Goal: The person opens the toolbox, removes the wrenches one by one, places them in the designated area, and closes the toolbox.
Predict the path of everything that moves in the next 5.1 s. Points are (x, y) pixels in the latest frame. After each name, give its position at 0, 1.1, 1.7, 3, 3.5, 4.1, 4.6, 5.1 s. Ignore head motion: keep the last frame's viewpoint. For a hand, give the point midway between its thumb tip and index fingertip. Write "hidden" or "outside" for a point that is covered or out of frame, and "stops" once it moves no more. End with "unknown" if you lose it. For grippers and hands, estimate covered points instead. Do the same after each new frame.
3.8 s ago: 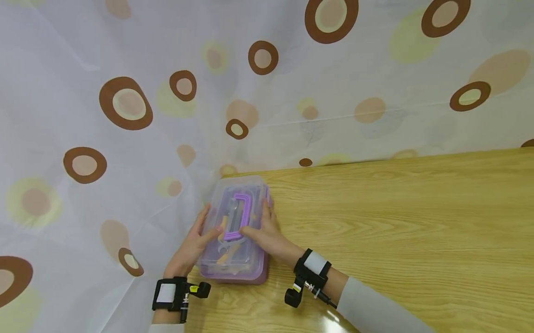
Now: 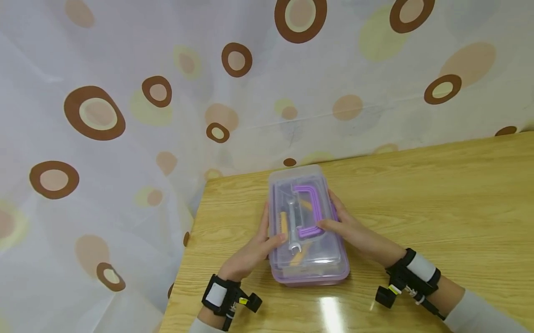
purple toolbox with clear lid: (306, 226) (331, 223) (344, 222) stops
left hand: (282, 213) (306, 208) (316, 208) (352, 242) (362, 253) stops
right hand: (328, 202) (352, 201) (364, 200) (371, 200) (373, 208) (373, 209) (373, 208) (377, 205)

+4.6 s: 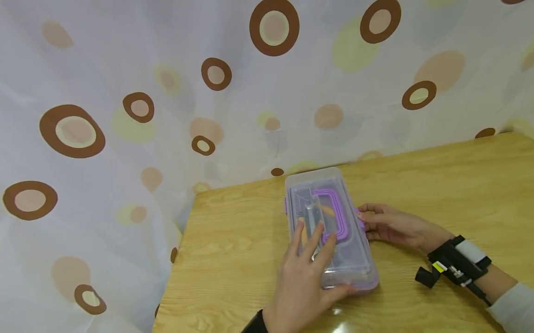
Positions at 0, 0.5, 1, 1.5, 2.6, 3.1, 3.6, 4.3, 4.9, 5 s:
left hand: (349, 258) (348, 259) (350, 258) (350, 258) (349, 258) (349, 258) (348, 258) (354, 255) (356, 246) (356, 246)
right hand: (358, 214) (362, 211) (362, 207) (364, 205) (370, 210) (368, 215) (364, 221) (357, 194) (356, 202) (356, 202)

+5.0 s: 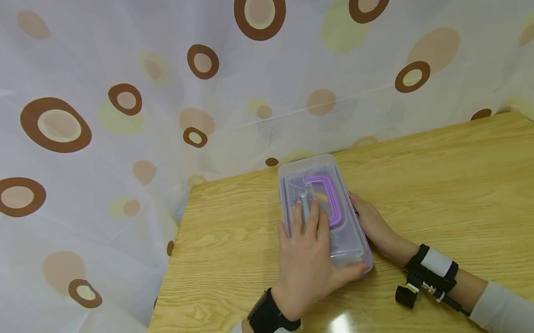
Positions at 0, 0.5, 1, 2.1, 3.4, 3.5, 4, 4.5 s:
left hand: (348, 233) (348, 233) (344, 231) (326, 229) (303, 224) (300, 224) (294, 224) (292, 224)

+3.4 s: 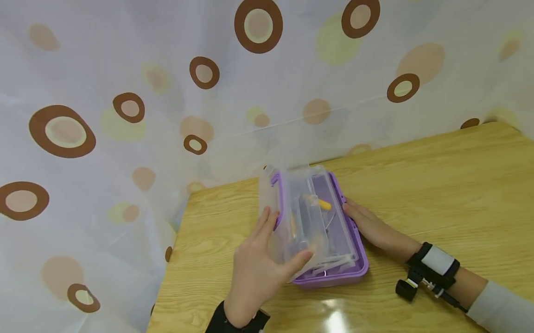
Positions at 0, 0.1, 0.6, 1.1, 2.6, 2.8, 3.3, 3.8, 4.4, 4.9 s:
purple toolbox with clear lid: (315, 224) (314, 224) (313, 223) (314, 224) (312, 223) (310, 223) (308, 223) (301, 224) stops
left hand: (300, 227) (297, 226) (291, 227) (289, 226) (271, 232) (268, 234) (262, 233) (245, 235) (237, 222) (239, 209)

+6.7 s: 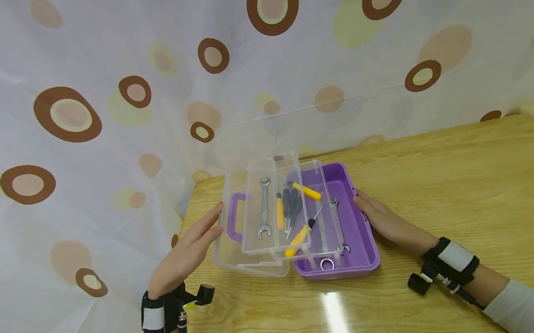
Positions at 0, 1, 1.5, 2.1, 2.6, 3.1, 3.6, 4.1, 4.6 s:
left hand: (232, 211) (230, 222) (240, 229) (240, 227) (241, 227) (233, 213) (227, 207) (229, 207) (241, 210)

